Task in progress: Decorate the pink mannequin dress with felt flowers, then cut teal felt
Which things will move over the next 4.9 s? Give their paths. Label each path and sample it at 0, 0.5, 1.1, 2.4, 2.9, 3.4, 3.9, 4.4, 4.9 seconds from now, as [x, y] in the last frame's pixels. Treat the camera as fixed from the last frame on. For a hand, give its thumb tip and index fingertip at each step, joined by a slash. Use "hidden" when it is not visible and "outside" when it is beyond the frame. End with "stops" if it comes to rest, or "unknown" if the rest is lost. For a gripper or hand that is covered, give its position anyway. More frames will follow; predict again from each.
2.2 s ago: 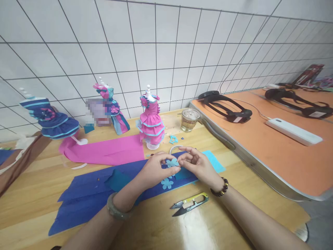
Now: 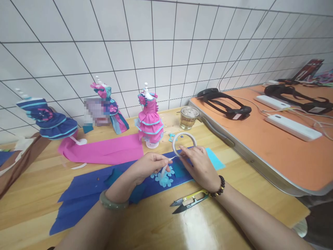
white tape roll: [184, 144] [178, 151] stops
yellow-handled thread snips: [190, 201] [190, 201] [190, 201] [190, 201] [190, 201] [187, 202] [184, 161] [181, 160] [181, 162]
left hand: [171, 159]/[172, 170] [175, 164]/[175, 165] [177, 164]/[176, 166] [173, 166]/[172, 162] [171, 161]/[172, 161] [170, 160]/[168, 154] [171, 161]/[169, 154] [175, 163]/[173, 156] [176, 166]/[174, 159]
right hand: [183, 159]/[178, 148] [179, 163]/[174, 152] [176, 164]/[173, 162] [174, 159]/[172, 163] [175, 157]/[169, 159] [195, 210]/[191, 201] [186, 165]/[176, 158] [181, 162]/[175, 160] [179, 164]/[173, 162]

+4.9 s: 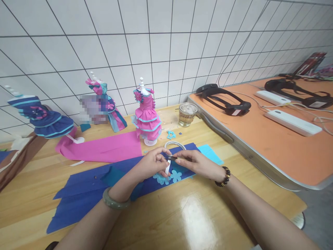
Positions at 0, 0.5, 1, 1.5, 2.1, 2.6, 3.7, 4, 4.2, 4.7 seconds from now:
white tape roll: [175, 148] [175, 149] [173, 153] [173, 152] [173, 150] [172, 149] [171, 151] [170, 151] stops
yellow-handled thread snips: [178, 159] [178, 159] [181, 156] [183, 193] [186, 212] stops
left hand: [174, 164]/[172, 156] [174, 165]/[172, 156] [170, 162]/[170, 148] [163, 162]/[162, 146] [168, 165]/[170, 158] [169, 170]/[176, 160] [169, 170]/[178, 161] [175, 163]/[179, 158] [175, 164]/[178, 160] [173, 154]/[171, 160]
right hand: [177, 161]/[171, 159] [177, 161]/[172, 161] [180, 158]/[176, 156] [187, 202]/[179, 197] [177, 165]/[178, 165] [178, 162]/[172, 161] [178, 154]/[176, 159] [180, 155]/[175, 157] [180, 160]/[171, 156] [175, 164]/[167, 158]

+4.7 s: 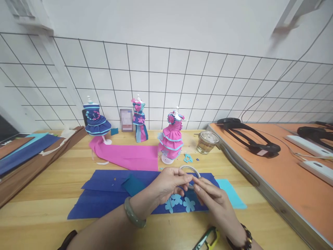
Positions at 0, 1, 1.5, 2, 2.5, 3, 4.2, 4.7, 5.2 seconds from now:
left hand: [196, 177]/[191, 182] [201, 191]/[196, 200] [196, 184]/[197, 187] [199, 191]/[200, 193] [195, 185]/[198, 187] [185, 166]/[183, 172] [172, 149]/[170, 151] stops
right hand: [195, 188]/[187, 180] [196, 184]/[195, 193] [202, 188]/[193, 180] [197, 185]/[195, 187] [199, 185]/[191, 178] [200, 181]/[198, 185] [176, 149]/[172, 147] [175, 150]/[169, 146] [176, 152]/[170, 148]

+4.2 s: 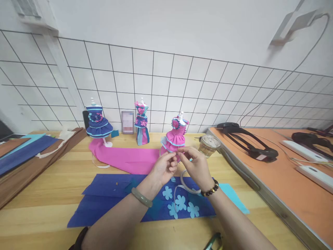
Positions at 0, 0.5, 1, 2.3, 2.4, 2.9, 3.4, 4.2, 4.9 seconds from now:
light blue felt flower: [193, 210] [193, 210] [193, 210] [191, 208] [193, 210] [191, 198] [180, 155] [174, 150] [174, 150]
right hand: [180, 153]/[177, 151] [180, 154]/[174, 150] [181, 156]/[175, 152] [194, 211]/[189, 204] [196, 211]/[191, 209] [192, 204]/[188, 192] [181, 160]/[181, 152] [176, 148]/[178, 151] [176, 148]/[180, 150]

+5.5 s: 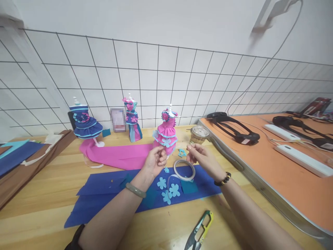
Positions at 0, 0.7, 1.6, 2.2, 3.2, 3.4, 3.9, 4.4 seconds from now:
left hand: [165, 148]/[162, 152] [173, 107]/[164, 106] [171, 106]/[170, 109] [172, 107]/[171, 110] [175, 109]/[173, 108] [176, 109]/[174, 108] [175, 110]/[174, 109] [178, 111]/[177, 106]
right hand: [188, 147]/[189, 154] [210, 174]/[209, 184] [213, 176]/[214, 188] [212, 177]/[213, 189] stops

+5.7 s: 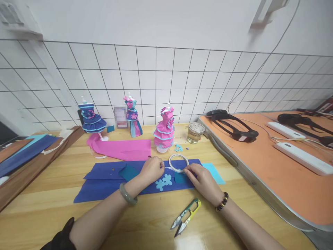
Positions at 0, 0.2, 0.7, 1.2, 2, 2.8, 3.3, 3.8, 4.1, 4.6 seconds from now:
white tape roll: [178, 163] [178, 162] [183, 154] [180, 156] [178, 158] stops
yellow-handled thread snips: [187, 216] [187, 216] [187, 216] [187, 216] [187, 216] [187, 216] [187, 216] [187, 216] [187, 216] [181, 207]
left hand: [163, 167]/[164, 170] [164, 164]/[166, 167] [170, 167]/[170, 168] [173, 173]/[173, 174] [171, 169]/[170, 172] [173, 170]/[169, 172] [174, 167]/[172, 164] [173, 166]/[172, 165] [172, 164]/[172, 162] [169, 164]/[170, 160]
right hand: [186, 170]/[184, 174] [177, 167]/[177, 168] [178, 162]/[180, 166] [178, 164]/[179, 167] [176, 166]/[174, 162] [175, 163]/[174, 166] [175, 162]/[175, 166] [177, 160]/[172, 163] [180, 186]/[179, 188] [187, 213]/[177, 205]

